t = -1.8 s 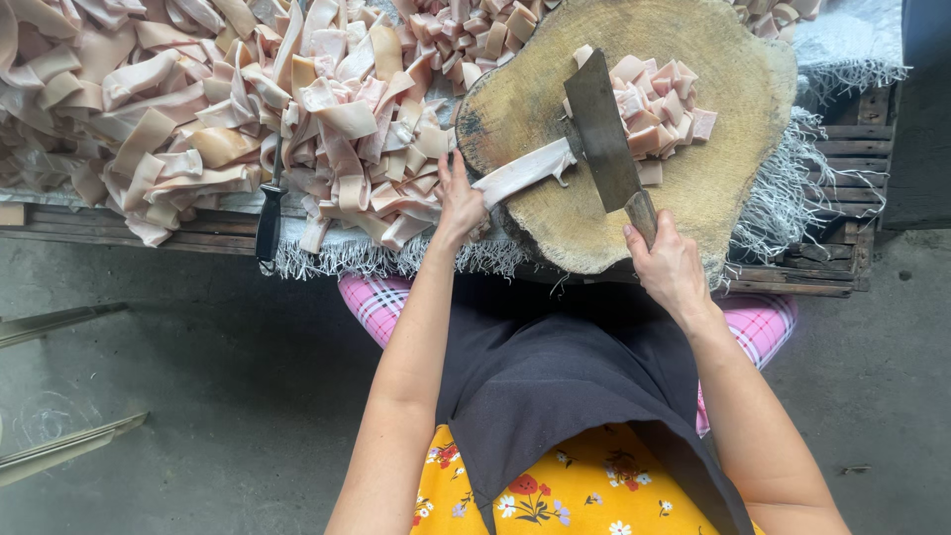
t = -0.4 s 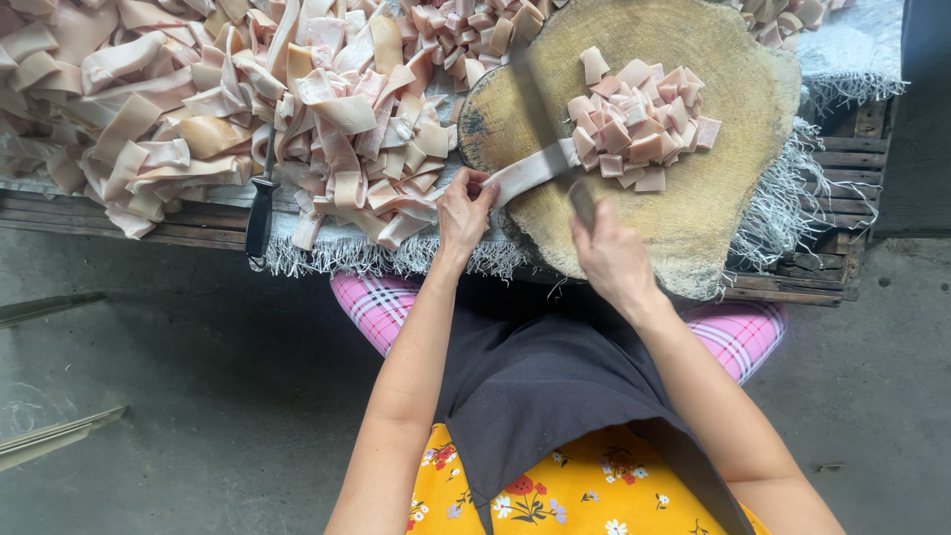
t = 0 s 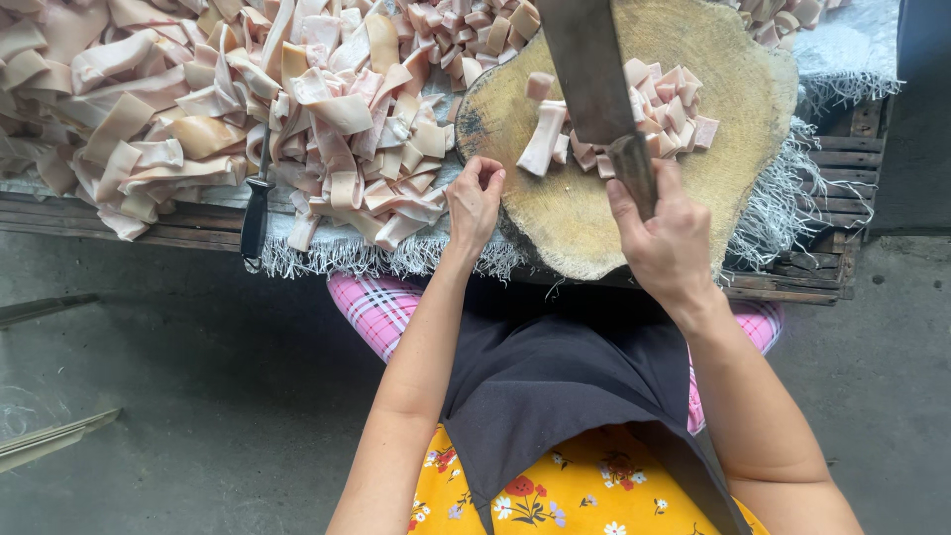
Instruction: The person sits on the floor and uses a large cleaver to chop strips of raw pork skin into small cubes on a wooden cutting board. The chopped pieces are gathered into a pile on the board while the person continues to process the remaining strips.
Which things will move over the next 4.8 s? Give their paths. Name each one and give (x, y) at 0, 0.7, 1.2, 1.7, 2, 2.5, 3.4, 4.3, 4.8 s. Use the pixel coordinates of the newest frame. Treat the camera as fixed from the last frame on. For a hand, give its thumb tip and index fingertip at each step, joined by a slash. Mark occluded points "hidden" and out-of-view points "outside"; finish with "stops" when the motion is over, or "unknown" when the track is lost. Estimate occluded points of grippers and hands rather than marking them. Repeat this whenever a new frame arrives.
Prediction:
large steel cleaver: (594, 82) (642, 123) (532, 134) (596, 85) (554, 145) (531, 144) (563, 122) (599, 144) (605, 141)
long pale pork skin strip: (542, 138) (543, 155) (513, 163) (521, 165) (512, 172) (520, 174) (517, 171) hidden hidden
left hand: (501, 172)/(497, 170) (522, 175)/(519, 159) (480, 175)/(475, 165) (501, 168)/(496, 163) (499, 168)/(493, 161) (508, 162)/(505, 157) (511, 174)/(506, 154) (378, 139)/(371, 121) (388, 104)/(387, 88)
right hand: (613, 187)/(634, 178) (645, 238)/(646, 240) (563, 214)/(588, 204) (602, 200)/(620, 190) (593, 232)/(617, 221) (565, 229)/(592, 220) (593, 211)/(602, 209) (620, 233)/(644, 232) (622, 231)/(649, 228)

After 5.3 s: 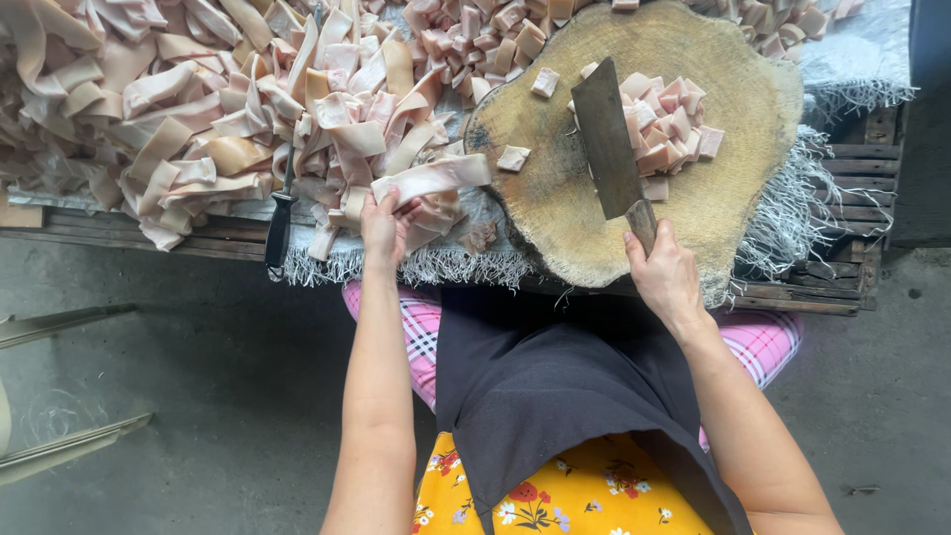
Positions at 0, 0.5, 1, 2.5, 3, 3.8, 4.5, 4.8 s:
large steel cleaver: (609, 146) (608, 144) (528, 194) (554, 126) (577, 104) (530, 156) (562, 164) (606, 145)
wide pink pork skin strip: (431, 178) (413, 181) (415, 186) (415, 186) (415, 186) (415, 186) (419, 184) (398, 170)
short cream pork skin strip: hidden hidden (427, 197) (543, 176) (539, 182) (527, 188) hidden hidden
left hand: (393, 192)/(389, 185) (463, 193)/(458, 176) (421, 194)/(412, 189) (515, 185)/(508, 185) (523, 183)/(518, 185) (526, 193)/(518, 185) (391, 201)/(376, 193) (397, 168)/(387, 161)
right hand: (627, 235)/(652, 233) (624, 234)/(651, 229) (582, 265)/(600, 254) (582, 219)/(606, 206) (596, 221)/(612, 213) (571, 237)/(593, 227) (598, 241)/(619, 234) (633, 233)/(656, 236)

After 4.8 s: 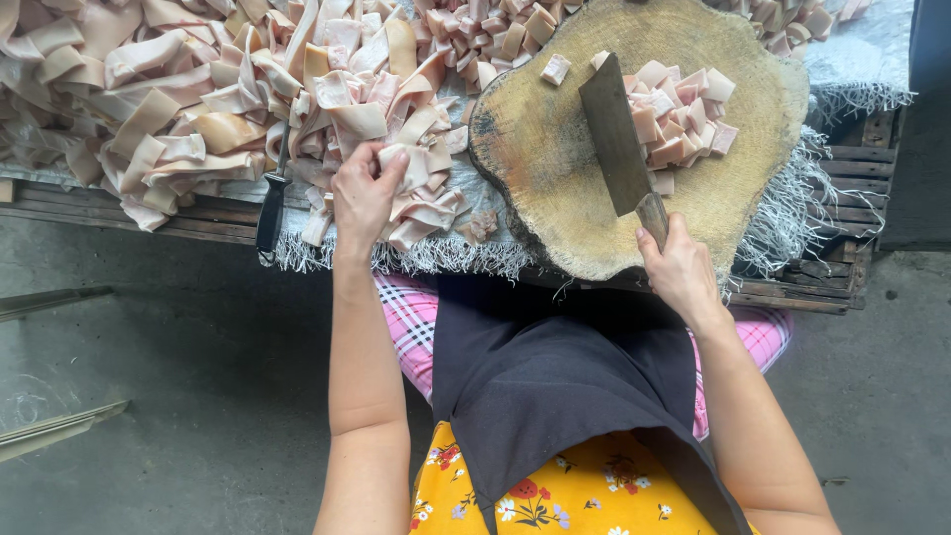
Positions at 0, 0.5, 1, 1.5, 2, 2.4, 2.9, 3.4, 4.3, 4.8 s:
large steel cleaver: (617, 143) (611, 146) (565, 132) (558, 106) (582, 100) (620, 89) (609, 102) (563, 138) (590, 146) (544, 136)
wide pink pork skin strip: (404, 160) (527, 172) (521, 179) (520, 178) (520, 180) (520, 181) (521, 181) (525, 179) (538, 178) (547, 170)
left hand: (403, 158)/(391, 151) (483, 182)/(477, 172) (478, 190)/(473, 186) (479, 190)/(475, 183) (487, 188)/(482, 183) (494, 187)/(490, 181) (506, 181)/(503, 174) (514, 174)/(506, 166) (524, 188)/(529, 160) (538, 183)/(527, 155)
right hand: (641, 233)/(663, 237) (629, 230)/(645, 233) (591, 213)/(617, 208) (585, 212)/(609, 198) (595, 208)/(611, 189) (629, 195)/(646, 187) (626, 200)/(647, 192) (595, 226)/(615, 217) (615, 234)/(628, 240) (578, 223)/(605, 217)

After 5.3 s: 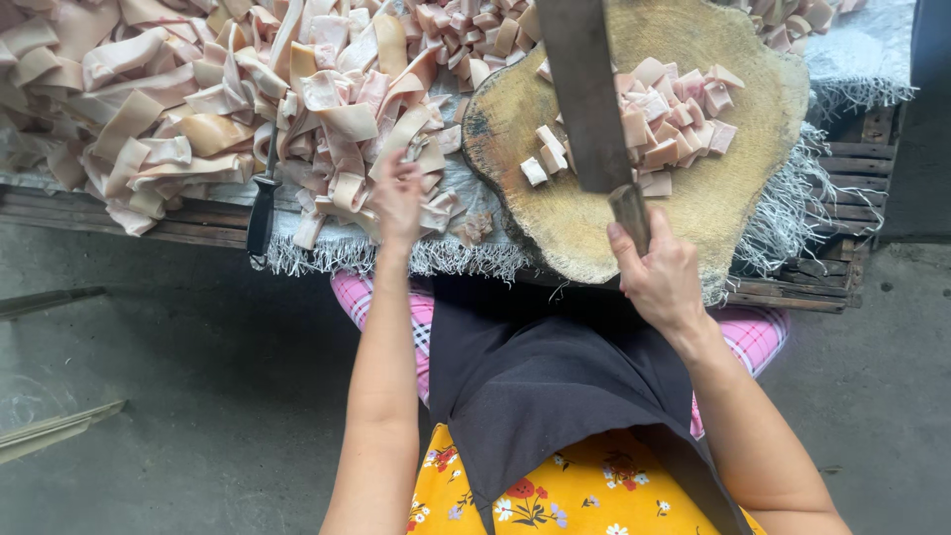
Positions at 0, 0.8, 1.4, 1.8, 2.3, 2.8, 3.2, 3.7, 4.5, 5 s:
large steel cleaver: (588, 104) (604, 151) (611, 102) (567, 129) (563, 154) (570, 97) (590, 138) (543, 144) (575, 101) (535, 144)
narrow cream pork skin strip: (398, 140) (435, 132) (524, 175) (522, 177) (516, 182) (523, 182) stops
left hand: (420, 173)/(403, 150) (446, 149)/(443, 124) (493, 187)/(486, 174) (491, 189)/(488, 179) (490, 189)/(478, 174) (496, 189)/(490, 185) (490, 191)/(485, 186) (495, 192)/(491, 188) (515, 181)/(515, 176) (509, 182)/(507, 174)
right hand: (613, 229)/(625, 223) (630, 237)/(650, 243) (629, 221)/(645, 215) (597, 217)/(614, 220) (599, 240)/(613, 240) (594, 221)/(607, 214) (613, 228)/(631, 226) (574, 232)/(599, 225) (606, 214)/(626, 206) (576, 233)/(594, 229)

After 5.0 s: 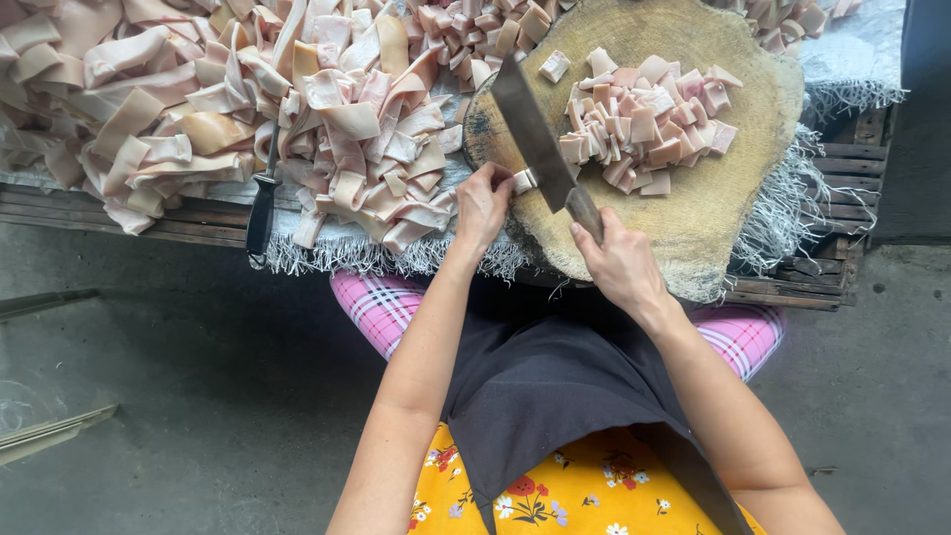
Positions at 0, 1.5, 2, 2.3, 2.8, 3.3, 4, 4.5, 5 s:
large steel cleaver: (535, 140) (591, 160) (605, 144) (609, 128) (566, 122) (548, 131) (545, 131) (551, 164) (617, 144)
short white pork skin strip: hidden (439, 211) (482, 163) (547, 163) (531, 169) (536, 168) (523, 173) hidden hidden
pale pink pork skin strip: hidden hidden hidden (427, 220) (427, 220) (427, 220) (427, 220) (435, 213) (473, 152)
left hand: (509, 178)/(507, 171) (428, 236)/(423, 211) (463, 175)/(466, 169) (518, 162)/(507, 150) (509, 177)/(501, 171) (518, 172)/(513, 167) (504, 168)/(501, 160) (419, 236)/(400, 219) (450, 178)/(446, 169)
right hand: (576, 227)/(594, 224) (614, 240)/(638, 233) (627, 236)/(649, 227) (632, 226)/(648, 215) (601, 215)/(618, 206) (581, 218)/(599, 215) (585, 219)/(601, 208) (595, 246)/(612, 239) (643, 231)/(664, 232)

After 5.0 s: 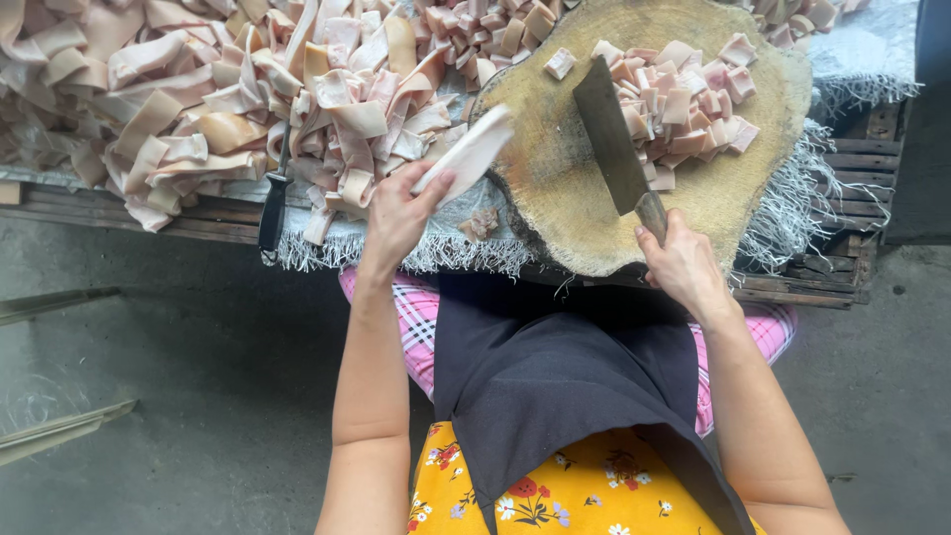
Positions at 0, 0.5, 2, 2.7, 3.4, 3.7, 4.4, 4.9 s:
large steel cleaver: (612, 141) (632, 81) (554, 124) (568, 89) (581, 124) (806, 135) outside outside
pile of pork skin cubes: (679, 108) (679, 108) (679, 108) (679, 108) (679, 108) (688, 95) outside outside
pale pink pork skin strip: (467, 153) (523, 167) (528, 175) (530, 170) (522, 180) hidden hidden hidden
left hand: (446, 179)/(442, 170) (487, 178)/(478, 172) (509, 175)/(499, 169) (517, 166)/(513, 161) (523, 180)/(515, 174) (645, 213)/(611, 141) outside outside
right hand: (640, 227)/(661, 227) (639, 197)/(656, 191) (590, 211)/(608, 210) (603, 209)/(620, 205) (608, 225)/(616, 230) (748, 226)/(759, 237) outside (824, 26)/(832, 34)

